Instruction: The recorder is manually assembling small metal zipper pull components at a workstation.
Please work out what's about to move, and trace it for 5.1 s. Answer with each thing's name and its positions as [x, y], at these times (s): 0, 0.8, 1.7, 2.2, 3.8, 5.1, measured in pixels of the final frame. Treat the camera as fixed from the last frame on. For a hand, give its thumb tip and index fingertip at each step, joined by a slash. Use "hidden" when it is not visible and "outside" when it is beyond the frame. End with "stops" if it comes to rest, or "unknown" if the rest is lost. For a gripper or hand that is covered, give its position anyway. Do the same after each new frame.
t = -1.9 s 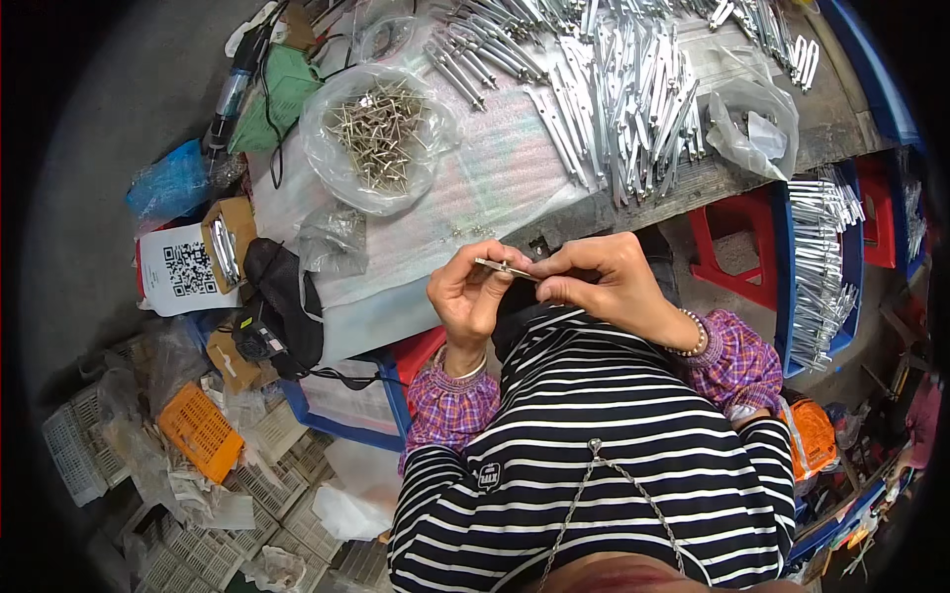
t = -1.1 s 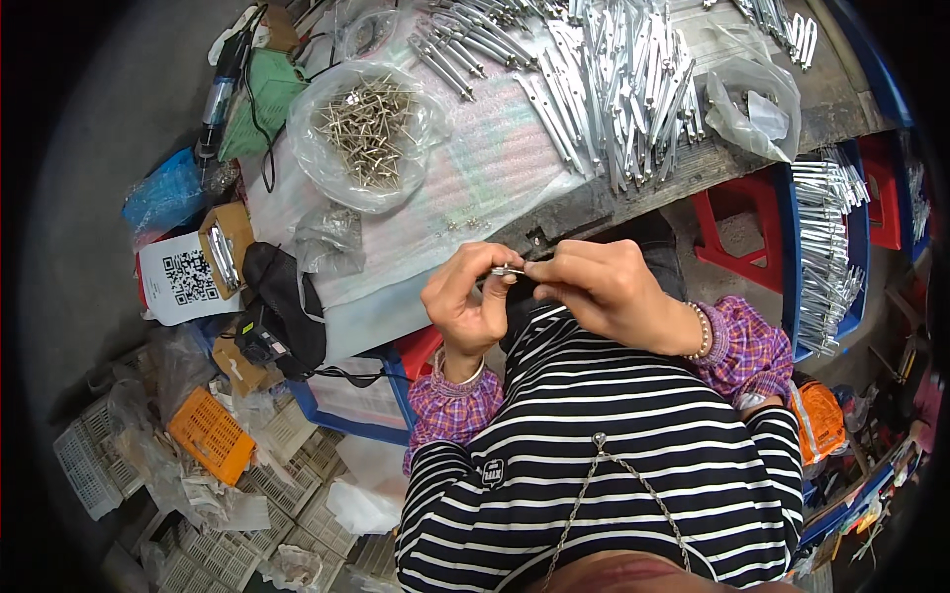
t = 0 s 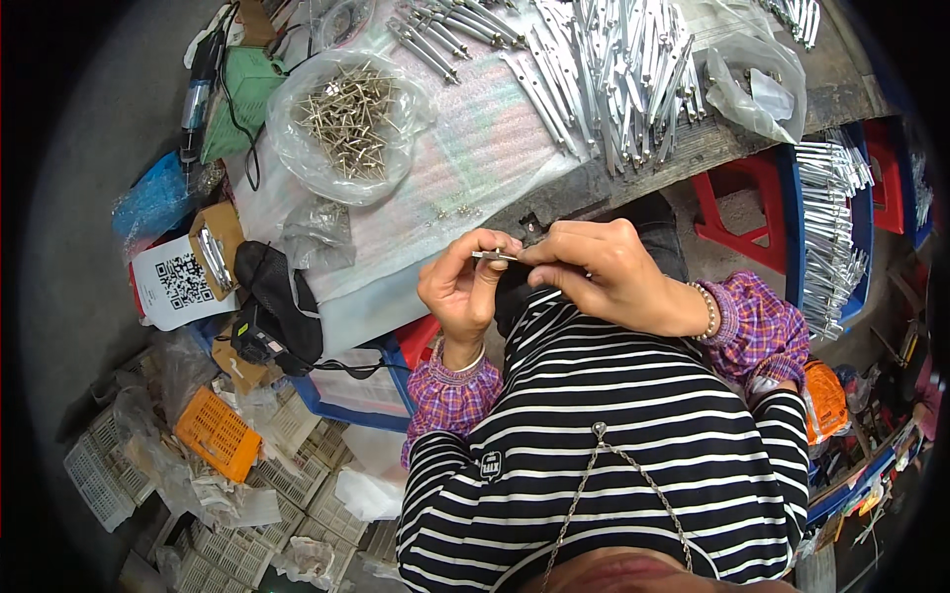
flat silver metal bar: [508, 258] [513, 261] [557, 231] [500, 113] [603, 169] [677, 220]
left hand: [502, 250]/[498, 237] [506, 252]/[505, 244] [541, 248]/[541, 231] [491, 111]/[507, 94] [530, 140]/[567, 136] [732, 99]/[727, 90]
right hand: [538, 277]/[533, 260] [551, 283]/[535, 262] [560, 246]/[551, 240] [572, 238]/[562, 226] [648, 201]/[631, 161] [680, 234]/[659, 224]

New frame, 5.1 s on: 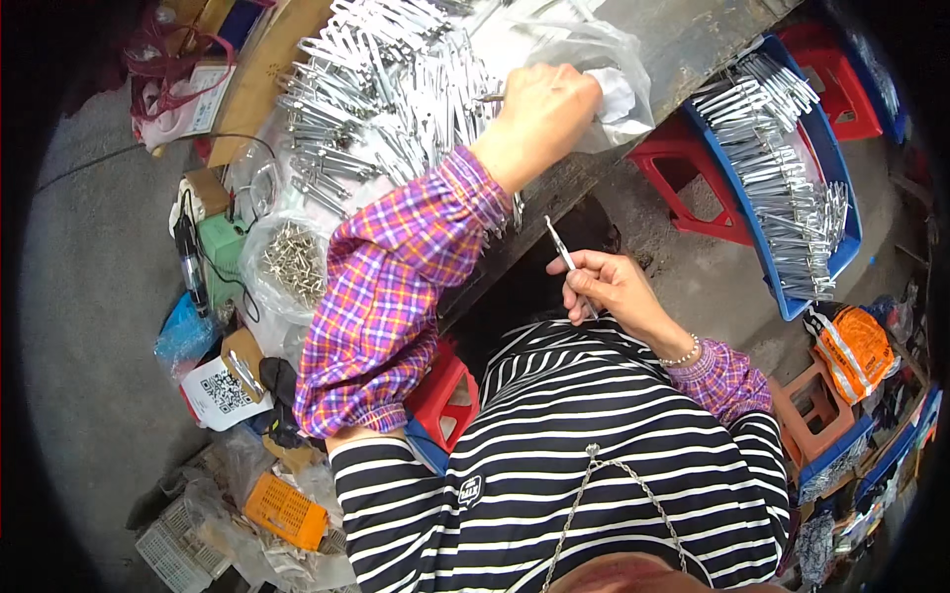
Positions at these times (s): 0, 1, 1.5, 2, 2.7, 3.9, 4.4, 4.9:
flat silver metal bar: [568, 261] [338, 396] [365, 408] [384, 416] [465, 300] hidden [425, 264] [445, 271]
flat silver metal bar: [491, 98] outside [254, 77] [381, 199] [330, 326] hidden hidden [392, 315]
thin threaded pin with center wheel: hidden hidden hidden hidden [358, 337] hidden hidden [420, 303]
left hand: [583, 111]/[574, 105] outside [304, 43]/[304, 43] [390, 186]/[385, 173] [349, 313]/[346, 312] [338, 334]/[335, 328] [367, 308]/[363, 299] [425, 309]/[414, 300]
right hand: [572, 275]/[554, 271] [383, 449]/[351, 385] [429, 563]/[405, 529] [421, 429]/[408, 404] [473, 318]/[468, 305] [383, 332]/[388, 325] [407, 288]/[410, 283] [434, 295]/[434, 299]

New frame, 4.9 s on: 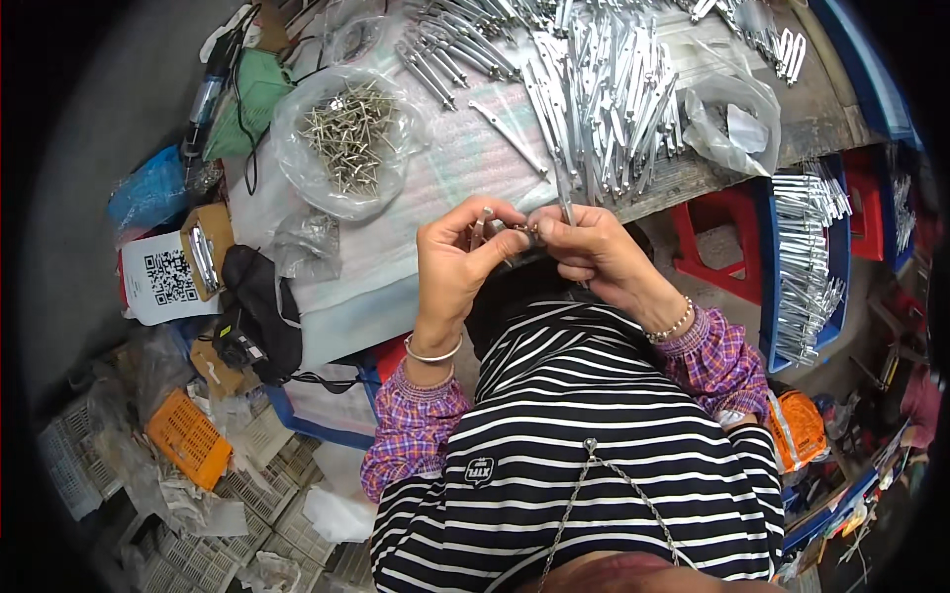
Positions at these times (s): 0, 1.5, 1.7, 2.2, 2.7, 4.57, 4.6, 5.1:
flat silver metal bar: [566, 205] [580, 219] [578, 213] [570, 238] [567, 249] [590, 258] stops
flat silver metal bar: [481, 227] [511, 247] [508, 242] [519, 235] [532, 241] [539, 241] [539, 241] [546, 244]
thin threaded pin with center wheel: [521, 227] [537, 238] [539, 235] [546, 227] [542, 232] [561, 244] [561, 245] [569, 246]
left hand: [526, 235]/[520, 219] [531, 242]/[532, 229] [528, 238]/[526, 227] [532, 230]/[530, 219] [535, 231]/[536, 221] [554, 248]/[555, 231] stops
right hand: [543, 224]/[534, 229] [551, 237]/[541, 241] [570, 216]/[536, 230] [575, 223]/[542, 222] [570, 234]/[547, 230] [590, 251]/[575, 236] stops

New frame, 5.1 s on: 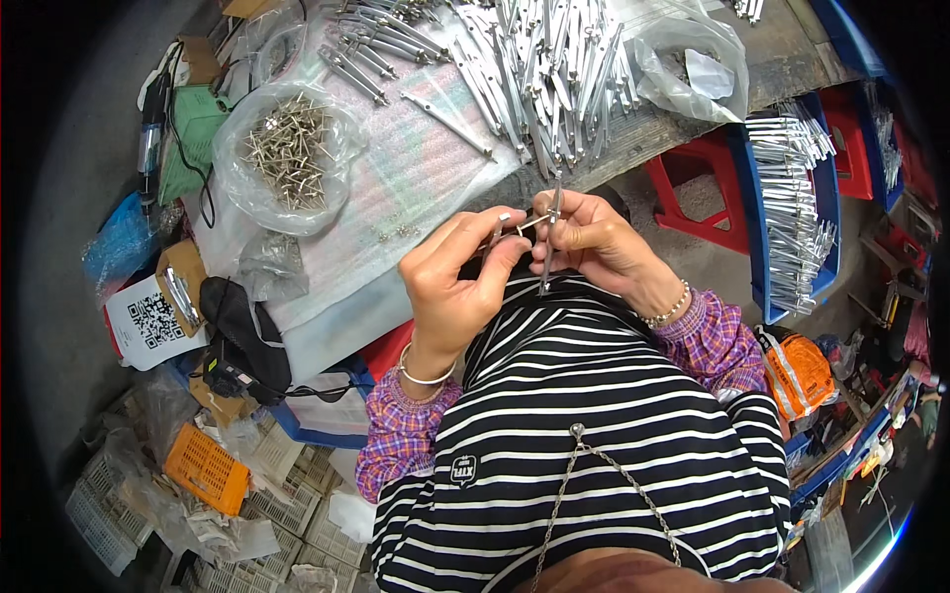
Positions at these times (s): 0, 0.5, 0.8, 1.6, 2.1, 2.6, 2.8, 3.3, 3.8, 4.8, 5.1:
flat silver metal bar: [551, 237] [549, 227] [548, 218] [542, 224] [544, 228] [534, 232] [541, 225] [543, 217] stops
flat silver metal bar: [496, 231] [494, 233] [493, 233] [489, 241] [490, 242] [500, 242] [504, 232] [506, 223] [516, 214] [524, 220] [525, 218]
thin threaded pin with center wheel: [522, 228] [521, 229] [520, 228] [511, 227] [512, 229] [522, 228] [525, 211] [529, 208] stops
left hand: [509, 238]/[509, 216] [508, 237]/[507, 218] [511, 237]/[506, 218] [509, 232]/[510, 218] [512, 231]/[510, 218] [521, 228]/[520, 218] [520, 221]/[517, 201] [508, 221]/[504, 197] [513, 223]/[507, 203] [521, 216]/[512, 197] [522, 221]/[516, 202]
right hand: [549, 229]/[535, 211] [544, 230]/[536, 207] [542, 230]/[541, 203] [539, 232]/[539, 219] [538, 233]/[542, 221] [530, 238]/[538, 226] [535, 223]/[541, 211] [537, 215]/[530, 196] [539, 220]/[531, 202] stops

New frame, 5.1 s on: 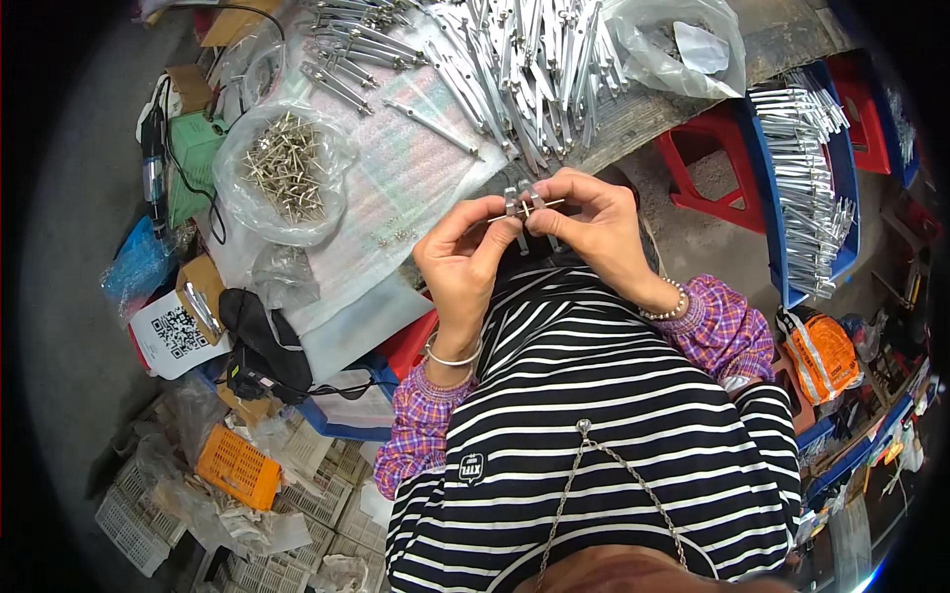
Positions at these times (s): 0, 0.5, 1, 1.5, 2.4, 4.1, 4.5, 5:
flat silver metal bar: [540, 211] [539, 216] [535, 217] [550, 218] [549, 207] [563, 212] [553, 202] [544, 200]
flat silver metal bar: [515, 216] [515, 218] [515, 220] [526, 215] [530, 211] [535, 209] [528, 209] [519, 204]
left hand: [513, 219]/[505, 201] [513, 215]/[502, 198] [508, 216]/[499, 194] [537, 240]/[523, 200] [558, 257]/[513, 168] [535, 218]/[525, 183] [526, 209]/[514, 179] [520, 207]/[506, 180]
right hand: [533, 218]/[528, 199] [530, 221]/[524, 199] [528, 221]/[523, 199] [544, 217]/[534, 199] [548, 222]/[547, 196] [556, 216]/[549, 191] [552, 219]/[542, 193] [543, 225]/[534, 208]

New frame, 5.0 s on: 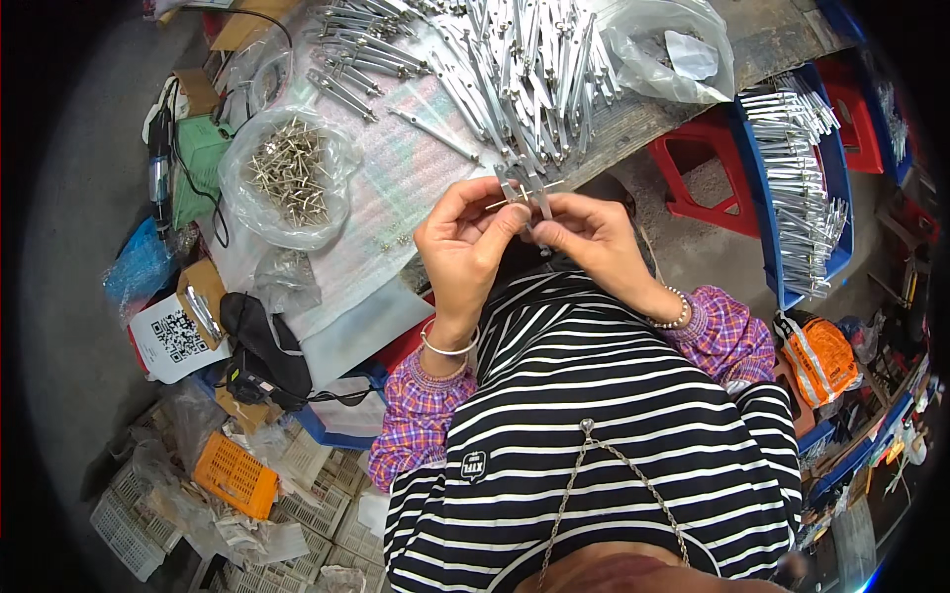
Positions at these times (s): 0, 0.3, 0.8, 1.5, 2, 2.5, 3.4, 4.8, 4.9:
flat silver metal bar: [518, 208] [515, 204] [511, 209] [519, 219] [539, 210] [530, 209] [526, 204] stops
thin threaded pin with center wheel: [524, 196] [525, 194] [526, 204] [523, 204] [545, 208] [537, 209] [533, 212] [531, 185] [536, 180]
left hand: [519, 210]/[506, 184] [518, 208]/[507, 184] [527, 206]/[522, 198] [528, 223]/[511, 182] [541, 232]/[528, 185] [535, 235]/[529, 191] [538, 234]/[527, 175] [519, 196]/[506, 168] [524, 193]/[513, 165]
right hand: [541, 228]/[532, 212] [536, 241]/[523, 236] [538, 248]/[530, 246] [549, 233]/[538, 222] [553, 213]/[546, 195] [552, 218]/[543, 196] [557, 222]/[554, 195] [547, 231]/[535, 221] [548, 229]/[534, 216]

